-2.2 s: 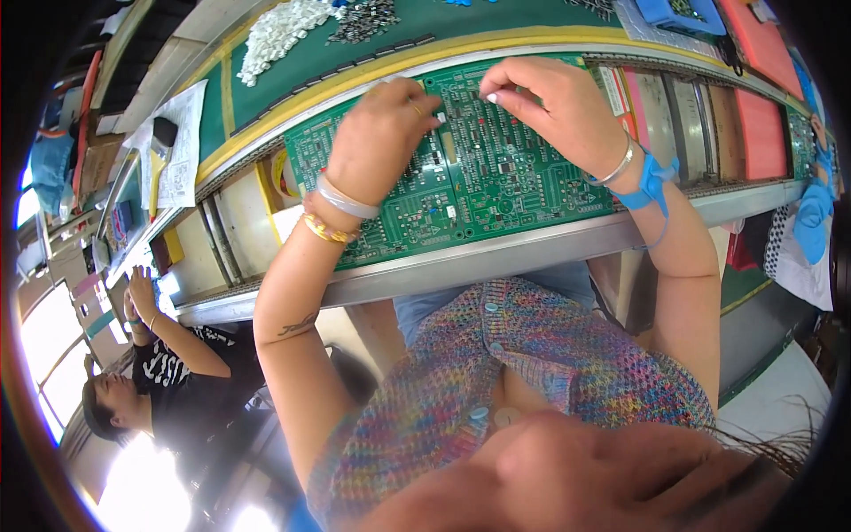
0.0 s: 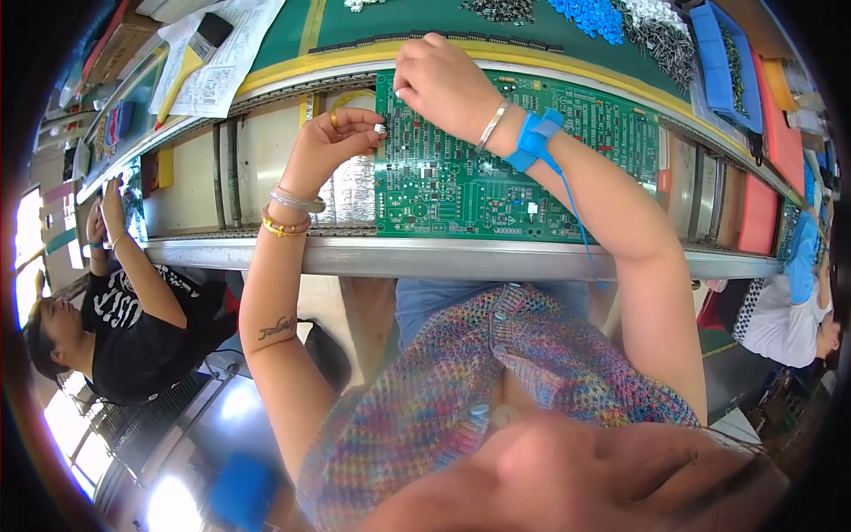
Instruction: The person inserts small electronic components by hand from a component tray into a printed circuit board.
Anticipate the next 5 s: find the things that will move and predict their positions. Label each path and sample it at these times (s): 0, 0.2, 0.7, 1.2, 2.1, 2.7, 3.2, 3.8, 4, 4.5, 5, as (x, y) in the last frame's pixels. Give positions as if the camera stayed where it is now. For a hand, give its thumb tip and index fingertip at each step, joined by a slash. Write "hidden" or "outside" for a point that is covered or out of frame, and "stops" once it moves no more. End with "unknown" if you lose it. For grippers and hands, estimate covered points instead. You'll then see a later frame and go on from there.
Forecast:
small white connector: (380, 129) (379, 128) (377, 132) (388, 107) hidden hidden hidden hidden hidden hidden hidden
small blue component: hidden hidden hidden hidden (573, 44) (579, 103) (575, 102) (571, 123) stops
small blue component: hidden hidden hidden hidden hidden hidden outside (432, 81) (427, 84) (429, 85) (434, 88)
left hand: (375, 135)/(382, 121) (374, 136)/(381, 120) (375, 139)/(381, 122) (386, 118)/(389, 102) outside outside outside (410, 91)/(409, 79) (402, 92)/(408, 78) (409, 91)/(406, 79) (408, 88)/(411, 77)
right hand: (407, 93)/(411, 90) (407, 94)/(411, 92) (449, 47)/(448, 34) outside (575, 52)/(578, 44) (588, 108)/(591, 101) (581, 108)/(585, 105) (581, 146)/(582, 129) (580, 144)/(581, 127) unknown

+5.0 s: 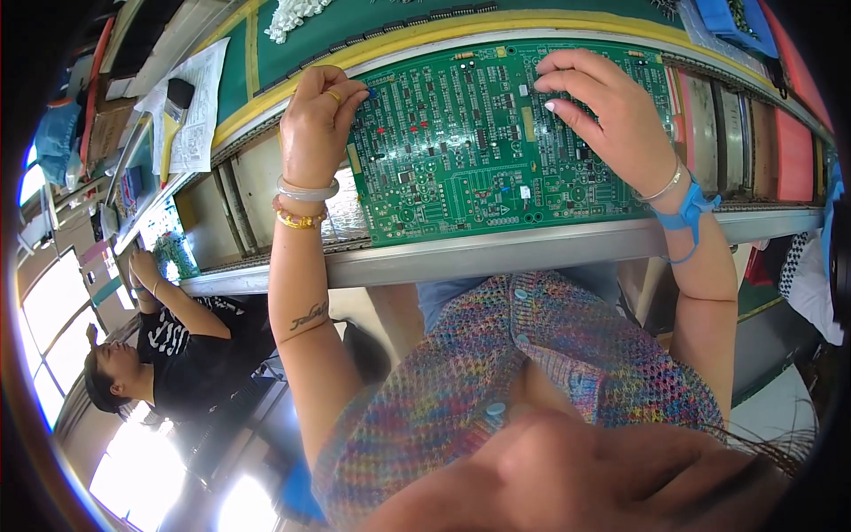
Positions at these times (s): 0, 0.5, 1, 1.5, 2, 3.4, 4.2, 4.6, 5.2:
small blue component: (539, 80) (536, 79) (559, 62) stops
left hand: (362, 95)/(360, 84) (353, 94)/(349, 83) (340, 125)/(338, 127) (361, 5)/(363, 0) outside (319, 467)/(341, 468) (599, 141)/(641, 139) (582, 152)/(612, 151) (588, 166)/(601, 172)
right hand: (557, 106)/(548, 87) (557, 102)/(547, 87) (556, 26)/(546, 18) outside outside outside (591, 196)/(604, 181) (588, 217)/(590, 201) (672, 156)/(669, 142)

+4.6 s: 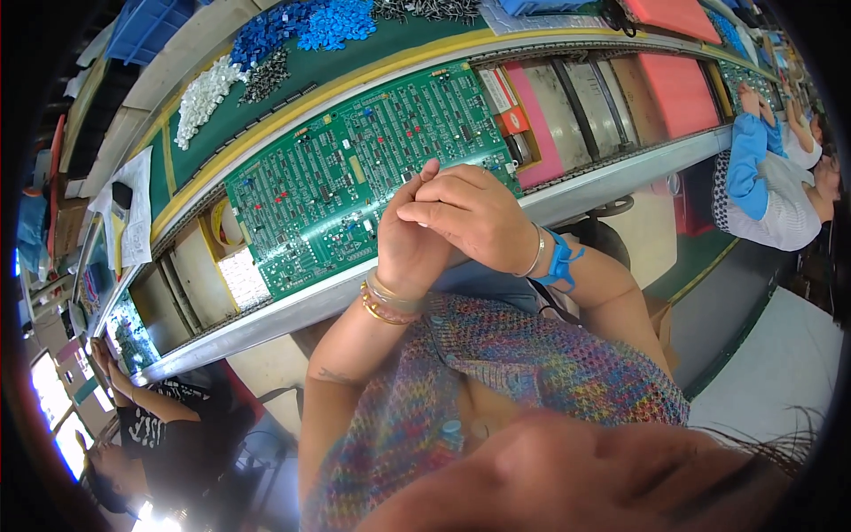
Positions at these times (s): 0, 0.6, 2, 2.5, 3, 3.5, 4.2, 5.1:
handful of dark green capacitors: hidden (413, 223) (407, 229) (406, 231) (406, 233) (424, 262) (418, 291) (406, 281)
small green capacitor: hidden (504, 141) (483, 134) (481, 134) (477, 134) (451, 132) stops
small green capacitor: hidden hidden (434, 195) (433, 195) (437, 199) (459, 254) (471, 192) hidden
left hand: (412, 178)/(436, 166) (424, 188)/(444, 188) (427, 197)/(442, 200) (428, 199)/(441, 202) (431, 203)/(443, 203) (454, 261)/(459, 258) (427, 255)/(454, 237) (409, 237)/(430, 260)
right hand: (425, 228)/(416, 213) (514, 148)/(507, 137) (491, 138)/(486, 129) (490, 139)/(486, 130) (491, 137)/(483, 126) (464, 258)/(462, 244) (480, 196)/(475, 187) (433, 247)/(424, 231)

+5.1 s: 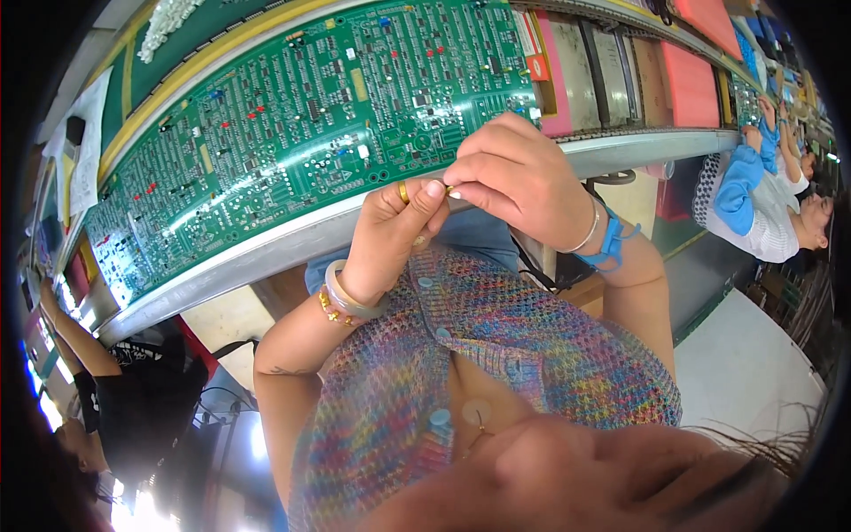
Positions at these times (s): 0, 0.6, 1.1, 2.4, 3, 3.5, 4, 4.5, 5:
handful of dark green capacitors: (419, 229) (301, 178) (308, 185) (300, 193) (311, 183) (320, 239) (335, 285) (333, 277) (314, 270)
small green capacitor: (448, 189) (381, 18) (383, 19) (381, 22) (381, 22) (381, 22) hidden hidden hidden
small green capacitor: hidden hidden hidden (365, 100) (363, 107) (327, 112) (327, 112) (327, 112) hidden
small green capacitor: hidden hidden hidden hidden (348, 161) (342, 196) (348, 169) (347, 177) hidden
small green capacitor: hidden hidden hidden hidden hidden hidden hidden (336, 246) (306, 233)
left hand: (431, 176)/(449, 207) (300, 136)/(341, 132) (326, 144)/(348, 146) (312, 159)/(334, 140) (339, 172)/(348, 164) (326, 194)/(353, 200) (326, 257)/(355, 242) (318, 241)/(360, 236) (293, 230)/(337, 223)
right hand: (462, 192)/(458, 172) (389, 21)/(397, 16) (387, 17)/(395, 11) (381, 103)/(378, 92) (383, 108)/(378, 100) (353, 201)/(344, 187) (359, 175)/(353, 168) (365, 181)/(348, 175) (312, 231)/(300, 215)

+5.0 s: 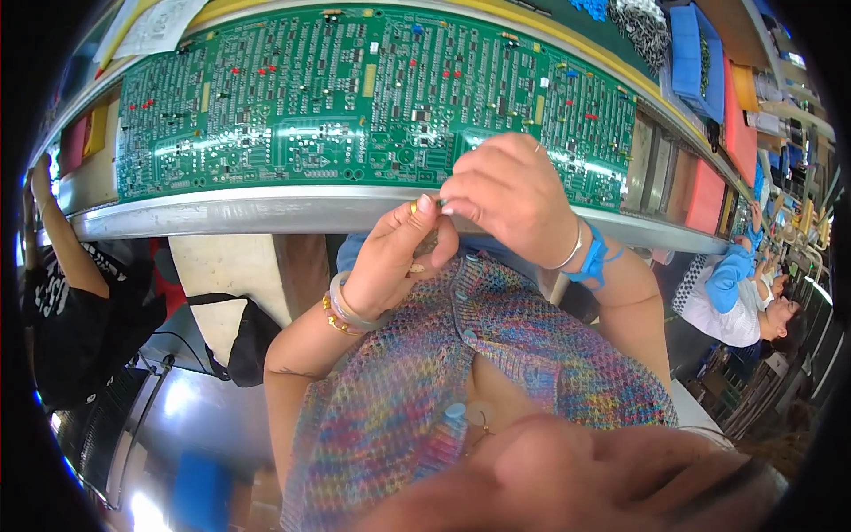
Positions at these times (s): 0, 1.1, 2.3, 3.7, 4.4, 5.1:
green circuit board: (532, 117) (532, 117) (673, 170) (699, 183) stops
green circuit board: (210, 113) (210, 113) (214, 89) (518, 109) stops
handful of dark green capacitors: (425, 243) hidden hidden (540, 187) (515, 185) (506, 188)
small green capacitor: (440, 205) (412, 23) hidden hidden hidden hidden
left hand: (424, 196)/(466, 208) (365, 228)/(387, 168) (135, 188)/(134, 168) (522, 171)/(558, 170) (532, 175)/(540, 173) (535, 190)/(528, 188)
right hand: (453, 205)/(454, 186) (422, 25)/(425, 21) (577, 174)/(564, 163) (542, 230)/(539, 214) (605, 155)/(607, 146) (601, 149)/(607, 141)

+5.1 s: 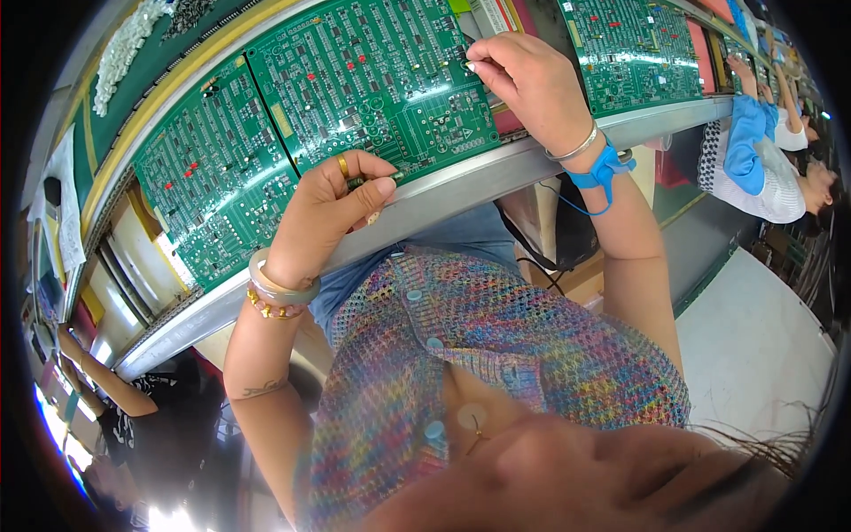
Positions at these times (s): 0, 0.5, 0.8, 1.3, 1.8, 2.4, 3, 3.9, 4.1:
handful of dark green capacitors: (359, 197) (359, 205) (373, 227) (405, 247) (400, 245) (383, 238) (291, 224) stops
small green capacitor: (469, 63) (461, 62) (438, 60) (438, 60) (438, 60) (438, 60) hidden hidden hidden
small green capacitor: (398, 174) (393, 167) (410, 188) (449, 135) (441, 134) hidden hidden hidden hidden
small green capacitor: hidden hidden hidden hidden hidden (384, 218) (308, 19) (299, 28) (295, 34)
left hand: (391, 181)/(394, 176) (384, 166)/(392, 179) (399, 187)/(412, 203) (401, 214)/(437, 204) (384, 203)/(443, 220) (357, 187)/(415, 230) (288, 216)/(301, 184) (313, 214)/(321, 197) (318, 217)/(316, 205)
right hand: (477, 68)/(478, 54) (470, 69)/(468, 54) (427, 189)/(417, 171) (461, 140)/(454, 129) (456, 139)/(446, 129) (406, 223)/(382, 203) (322, 18)/(330, 8) (314, 23)/(327, 18) (312, 29)/(317, 22)

